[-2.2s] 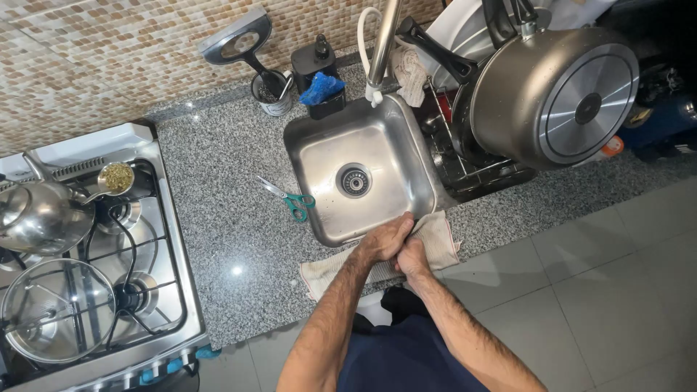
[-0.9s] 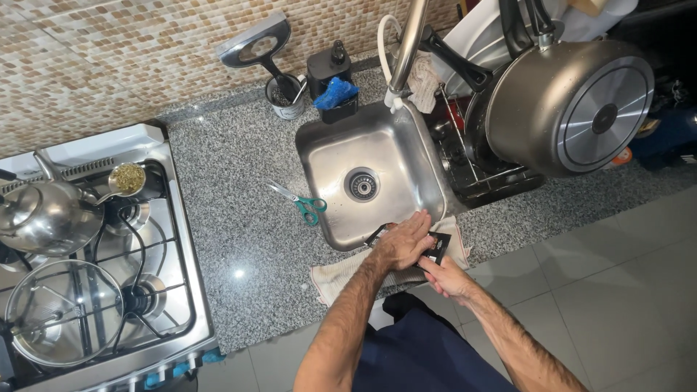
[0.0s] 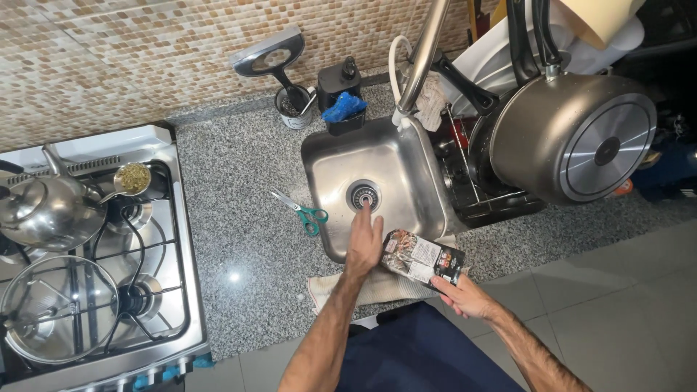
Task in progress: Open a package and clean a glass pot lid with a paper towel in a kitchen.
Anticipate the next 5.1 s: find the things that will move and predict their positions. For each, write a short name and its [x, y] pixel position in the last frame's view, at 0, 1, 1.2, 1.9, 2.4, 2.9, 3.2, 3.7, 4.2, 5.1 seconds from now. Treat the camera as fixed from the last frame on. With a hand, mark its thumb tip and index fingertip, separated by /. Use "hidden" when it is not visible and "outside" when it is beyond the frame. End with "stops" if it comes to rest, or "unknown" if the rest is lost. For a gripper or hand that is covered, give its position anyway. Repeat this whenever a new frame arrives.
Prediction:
black barbecue sauce pouch: [423, 259] [398, 235] [399, 232] [396, 249] [390, 249] [392, 252] [383, 243] [361, 250] [369, 243] [345, 247]
left hand: [380, 216]/[363, 203] [374, 214]/[359, 211] [375, 213]/[368, 212] [366, 226]/[369, 232] [361, 221]/[360, 223] [367, 217]/[363, 217] [356, 221]/[353, 225] [338, 229]/[340, 229] [346, 218]/[351, 216] [315, 222]/[322, 218]
right hand: [433, 277]/[447, 299] [385, 215]/[386, 219] [384, 211]/[386, 216] [369, 222]/[384, 232] [366, 220]/[372, 228] [369, 213]/[376, 219] [385, 204]/[386, 215] [392, 140]/[401, 109] [384, 129]/[391, 81] [365, 160]/[358, 170]

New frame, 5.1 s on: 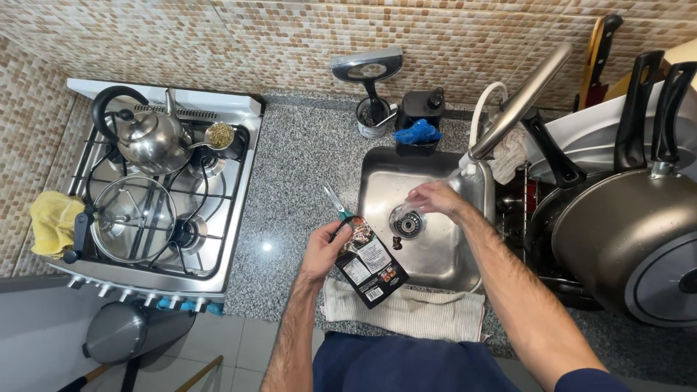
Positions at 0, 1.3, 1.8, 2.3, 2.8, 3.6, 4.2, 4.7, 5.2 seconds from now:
black barbecue sauce pouch: [368, 262] [359, 262] [358, 263] [359, 272] [362, 289] [355, 291] [362, 288] stops
round metal sink strainer: [408, 223] [408, 223] [408, 223] [407, 222] [432, 244] hidden hidden hidden hidden
left hand: [349, 229]/[358, 227] [336, 229]/[345, 226] [334, 230]/[344, 227] [333, 244]/[341, 239] [334, 259]/[344, 254] [326, 266]/[336, 262] [332, 262]/[341, 259] [335, 257]/[343, 252] [333, 257]/[341, 250]
right hand: [419, 187]/[410, 194] [430, 172]/[417, 179] [414, 201]/[403, 209] [411, 228]/[403, 223] [429, 233]/[435, 233] [427, 254]/[403, 245] [429, 255]/[399, 247] [436, 253]/[405, 229] [424, 249]/[394, 238]

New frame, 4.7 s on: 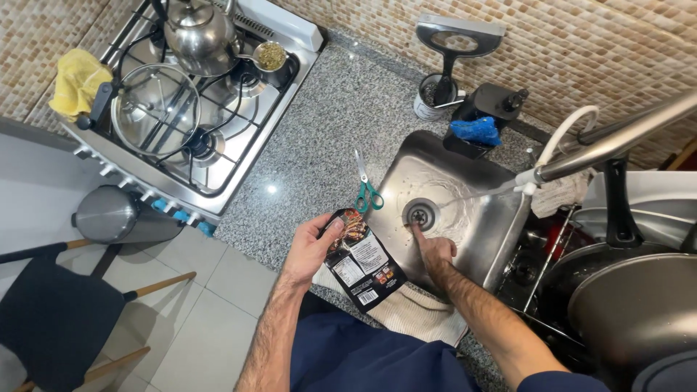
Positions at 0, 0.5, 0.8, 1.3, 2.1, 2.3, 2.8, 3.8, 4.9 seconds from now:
black barbecue sauce pouch: [360, 261] [360, 262] [365, 261] [377, 250] [322, 213] [320, 212] [327, 187] [367, 180] [328, 164]
green-handled scissors: [366, 186] [366, 186] [366, 186] [366, 186] [347, 179] [351, 175] [403, 202] [435, 213] [369, 272]
left hand: [342, 223]/[351, 222] [341, 223]/[350, 220] [346, 221]/[356, 220] [360, 222]/[367, 217] [307, 192]/[310, 194] [304, 187]/[306, 194] [314, 170]/[312, 173] [379, 207]/[384, 218] [358, 191]/[359, 182]
right hand: [436, 258]/[414, 223] [425, 250]/[400, 227] [435, 225]/[434, 222] [440, 220]/[441, 210] [353, 187]/[370, 189] [351, 194]/[370, 196] [385, 223]/[389, 228] [415, 233]/[408, 230] [357, 288]/[359, 286]

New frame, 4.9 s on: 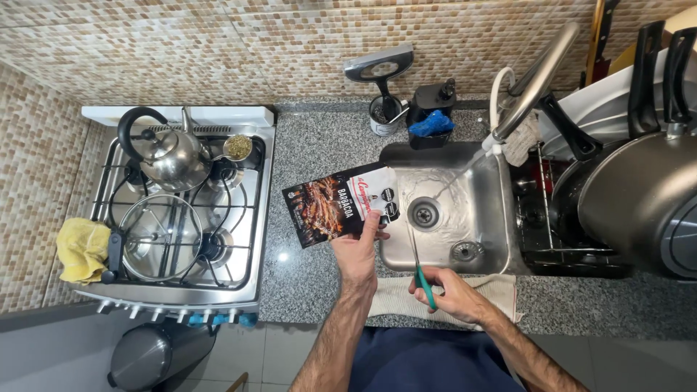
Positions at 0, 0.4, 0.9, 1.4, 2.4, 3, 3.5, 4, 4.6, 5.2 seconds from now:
black barbecue sauce pouch: [341, 205] [340, 211] [346, 214] [342, 219] [291, 227] [318, 228] [398, 213] [413, 216] [451, 226] [453, 237]
green-handled scissors: [419, 273] [392, 255] [397, 244] [388, 227] [368, 220] [361, 240] stops
left hand: [376, 213]/[372, 206] [375, 221]/[372, 218] [382, 227]/[378, 221] [374, 234]/[369, 228] [318, 239]/[320, 237] [343, 243]/[347, 246] [411, 233]/[419, 237] [427, 238]/[435, 240] [453, 236]/[455, 222] [450, 237]/[454, 228]
right hand: [414, 293]/[414, 292] [391, 276]/[384, 273] [391, 264]/[391, 266] [383, 244]/[388, 259] [380, 242]/[390, 216] [391, 228]/[388, 224] [431, 226]/[424, 222] [445, 229]/[438, 220] [468, 226]/[466, 218] [466, 244]/[472, 241]

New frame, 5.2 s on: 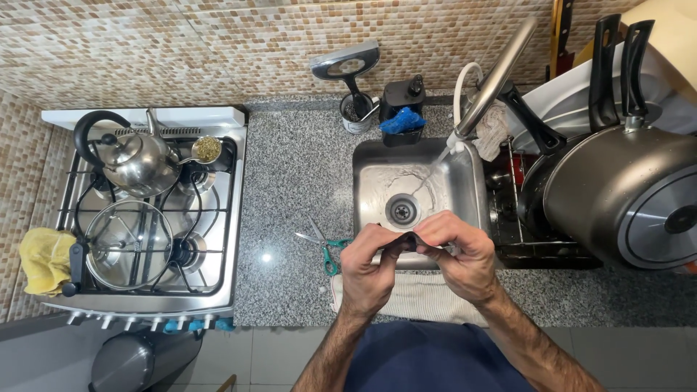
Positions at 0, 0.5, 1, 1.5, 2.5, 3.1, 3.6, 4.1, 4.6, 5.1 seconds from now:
black barbecue sauce pouch: [406, 242] [404, 258] [401, 251] [408, 257] [405, 256] [404, 261] [397, 258] [391, 248] [394, 227] [422, 225]
left hand: [403, 242]/[405, 233] [403, 245]/[405, 243] [406, 243]/[403, 236] [412, 249]/[413, 244] [400, 249]/[407, 247] [392, 250]/[392, 249] [398, 257]/[398, 248] [385, 242]/[385, 235] [388, 220]/[368, 213] [411, 226]/[406, 228]
right hand: [419, 248]/[424, 246] [412, 256]/[424, 257] [414, 250]/[425, 253] [412, 256]/[424, 250] [421, 254]/[423, 254] [413, 254]/[412, 244] [404, 257]/[419, 254] [416, 246]/[408, 242] [413, 232]/[412, 235] [431, 230]/[436, 227]

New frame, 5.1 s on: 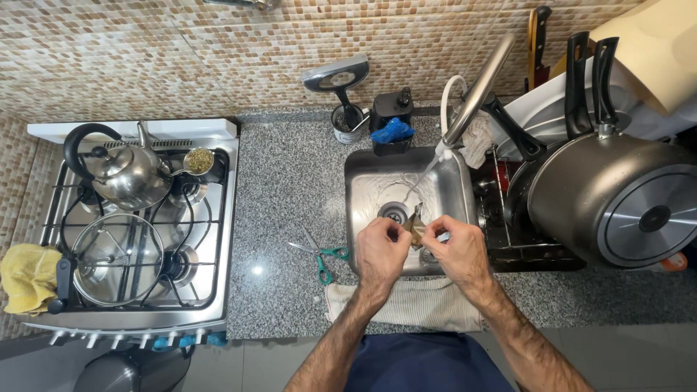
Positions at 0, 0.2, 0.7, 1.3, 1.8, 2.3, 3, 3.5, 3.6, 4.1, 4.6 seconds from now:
black barbecue sauce pouch: [415, 230] [422, 220] [423, 186] [420, 183] [426, 177] [422, 180] [410, 186] [414, 193] [415, 201] [407, 220] [402, 224]
cut-off pouch top strip: hidden hidden [369, 232] [369, 232] [369, 232] [359, 213] [369, 237] stops
left hand: [404, 231]/[399, 233] [417, 222]/[410, 225] [411, 171]/[404, 177] [430, 209]/[410, 157] [431, 196]/[419, 160] [380, 222]/[371, 216] [420, 207]/[395, 169] [419, 209]/[403, 189] [415, 218]/[401, 198] [399, 240]/[372, 215] [379, 231]/[390, 224]
right hand: [424, 234]/[428, 232] [427, 224]/[437, 227] [430, 177]/[436, 181] [426, 179]/[433, 184] [437, 172]/[441, 174] [425, 173]/[428, 171] [420, 177]/[426, 183] [426, 180]/[431, 181] [419, 190]/[427, 176] [402, 207]/[414, 207] [401, 212]/[414, 215]

